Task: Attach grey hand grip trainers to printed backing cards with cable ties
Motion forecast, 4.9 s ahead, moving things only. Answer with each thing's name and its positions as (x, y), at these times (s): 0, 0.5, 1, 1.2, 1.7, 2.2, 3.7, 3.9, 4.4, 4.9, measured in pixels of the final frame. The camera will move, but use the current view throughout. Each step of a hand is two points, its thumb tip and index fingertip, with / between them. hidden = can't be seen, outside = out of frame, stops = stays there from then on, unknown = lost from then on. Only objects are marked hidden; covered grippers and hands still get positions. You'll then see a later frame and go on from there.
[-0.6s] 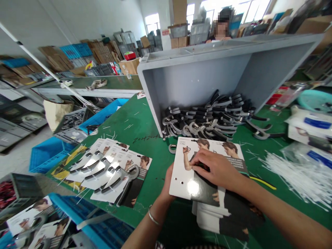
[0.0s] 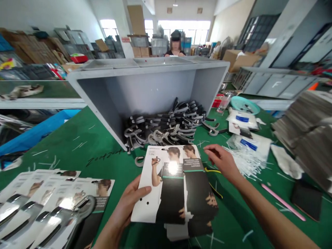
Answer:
printed backing card: (162, 183) (163, 177) (178, 184) (176, 185) (174, 182) (174, 184) (173, 182) (173, 182) (176, 185) (177, 184)
white cable tie: hidden (218, 151) (194, 140) (178, 145) (173, 153) (159, 162) (161, 163) (165, 162) (161, 162) (158, 163)
left hand: (154, 186)/(155, 173) (151, 186)/(152, 176) (151, 178)/(155, 171) (150, 178)/(155, 172) (151, 173)/(155, 169) (148, 166)/(156, 164) (156, 173)/(156, 166) (153, 179)/(150, 175) (152, 189)/(152, 189) (157, 179)/(160, 174)
right hand: (207, 153)/(204, 151) (219, 155)/(220, 155) (190, 142)/(194, 139) (170, 150)/(168, 147) (169, 154)/(162, 157) (166, 162)/(159, 162) (164, 165)/(158, 162) (163, 162)/(161, 163) (158, 163)/(158, 166) (158, 162)/(154, 164)

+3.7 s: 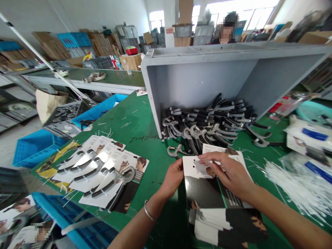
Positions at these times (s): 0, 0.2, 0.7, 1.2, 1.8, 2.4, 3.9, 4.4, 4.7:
printed backing card: (214, 184) (215, 184) (215, 187) (217, 188) (218, 192) (219, 194) (244, 197) stops
grey hand grip trainer: hidden hidden hidden hidden hidden hidden (255, 128) (235, 177) (231, 177)
white cable tie: (200, 160) (204, 160) (200, 159) (197, 161) (199, 170) (199, 172) (265, 217) stops
left hand: (195, 168)/(194, 161) (188, 173)/(185, 168) (186, 182)/(187, 182) (193, 174)/(196, 171) (196, 179)/(198, 177) (196, 179)/(197, 177) (190, 169)/(186, 158) (210, 169)/(211, 162) (207, 169)/(209, 163)
right hand: (210, 164)/(203, 159) (207, 160)/(204, 160) (201, 160)/(199, 163) (200, 159)/(195, 159) (203, 170)/(196, 171) (202, 170)/(196, 171) (258, 132)/(252, 140) (253, 176)/(242, 184) (248, 180)/(236, 179)

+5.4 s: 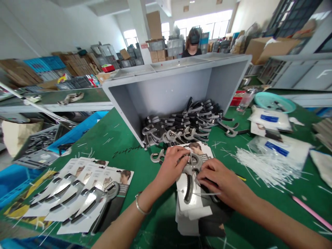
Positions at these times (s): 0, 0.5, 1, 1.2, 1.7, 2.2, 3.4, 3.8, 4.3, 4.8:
white cable tie: (205, 194) (205, 194) (205, 194) (205, 194) (205, 194) (205, 194) (191, 198) (186, 196) (191, 193) (189, 194)
left hand: (188, 158)/(192, 154) (193, 161)/(196, 160) (194, 163)/(197, 163) (195, 164)/(198, 163) (194, 167)/(198, 165) (194, 164)/(194, 167) (180, 198)/(186, 194) (184, 191)/(185, 191) (188, 193)/(191, 192) (189, 194)/(190, 195)
right hand: (200, 181)/(198, 183) (196, 172)/(194, 174) (199, 167)/(198, 171) (198, 173)/(198, 178) (198, 173)/(198, 177) (199, 170)/(195, 166) (200, 193)/(198, 196) (197, 188)/(196, 189) (201, 193)/(200, 197) (192, 196)/(193, 196)

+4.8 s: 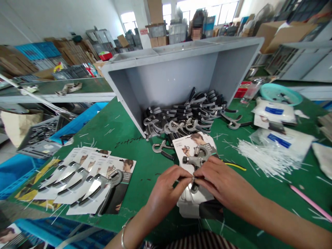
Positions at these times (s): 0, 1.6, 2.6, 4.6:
printed backing card: (195, 168) (208, 171) (192, 159) (173, 134)
grey hand grip trainer: (199, 160) (201, 165) (188, 158) (171, 134)
yellow-handled cutting pliers: (235, 166) (235, 166) hidden (192, 187)
white cable tie: (200, 156) (200, 158) (190, 153) (169, 132)
white cable tie: (194, 178) (202, 187) (185, 181) (182, 154)
left hand: (192, 180)/(193, 181) (196, 166)/(186, 149) (183, 163)/(176, 144) (165, 148)/(158, 138)
right hand: (196, 181)/(196, 182) (229, 178)/(228, 160) unknown

